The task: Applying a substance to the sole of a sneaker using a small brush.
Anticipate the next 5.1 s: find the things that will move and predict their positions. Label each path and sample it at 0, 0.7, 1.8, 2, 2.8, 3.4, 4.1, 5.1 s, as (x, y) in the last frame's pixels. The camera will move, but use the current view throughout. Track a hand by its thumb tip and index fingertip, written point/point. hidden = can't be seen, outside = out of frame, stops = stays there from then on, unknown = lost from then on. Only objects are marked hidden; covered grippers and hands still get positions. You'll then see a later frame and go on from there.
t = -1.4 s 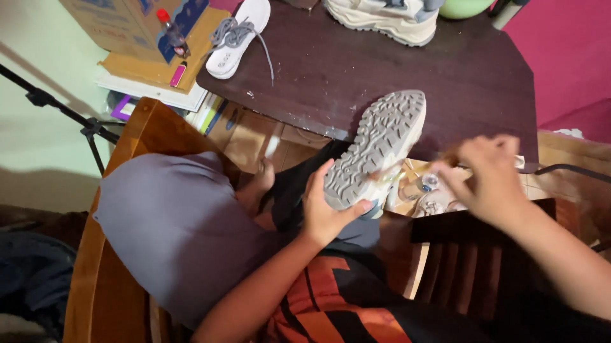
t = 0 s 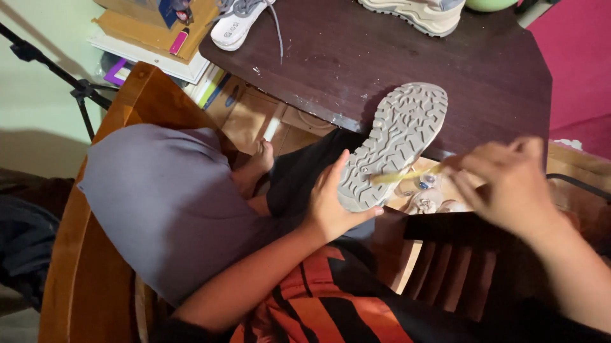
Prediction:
cream and gray sneaker: (394, 146) (395, 145) (375, 124) (371, 126) (375, 109) (369, 117) (379, 126) (376, 121)
yellow toothbrush: (415, 172) (398, 187) outside outside (493, 37) (450, 73) (447, 104) (409, 143)
left hand: (378, 212)/(345, 152) (375, 210)/(345, 155) (345, 160)/(326, 142) (342, 161)/(320, 142) (335, 131)/(318, 124) (363, 160)/(324, 135) (373, 180)/(344, 144) (368, 173)/(332, 137)
right hand: (450, 172)/(459, 179) (441, 180)/(446, 182) outside outside (515, 59)/(506, 44) (473, 109)/(465, 84) (476, 121)/(461, 106) (452, 151)/(434, 139)

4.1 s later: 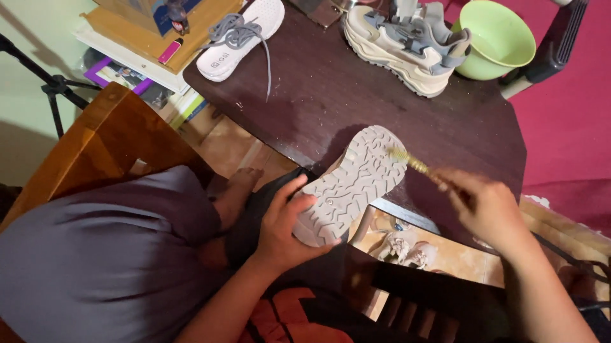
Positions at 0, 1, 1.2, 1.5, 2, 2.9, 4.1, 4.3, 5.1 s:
yellow toothbrush: (422, 169) (380, 204) (423, 161) (372, 203) (402, 176) (382, 194) (367, 232) (388, 219) (361, 228)
left hand: (338, 240)/(312, 200) (334, 232)/(302, 190) (340, 234)/(307, 191) (341, 232)/(307, 190) (342, 234)/(305, 180) (343, 232)/(299, 177) (341, 238)/(306, 185) stops
right hand: (447, 191)/(435, 173) (420, 220)/(404, 205) (449, 199)/(438, 190) (425, 222)/(404, 218) (430, 204)/(418, 208) (411, 221)/(409, 224) (403, 225)/(381, 227) (420, 213)/(403, 214) (399, 231)/(382, 225)

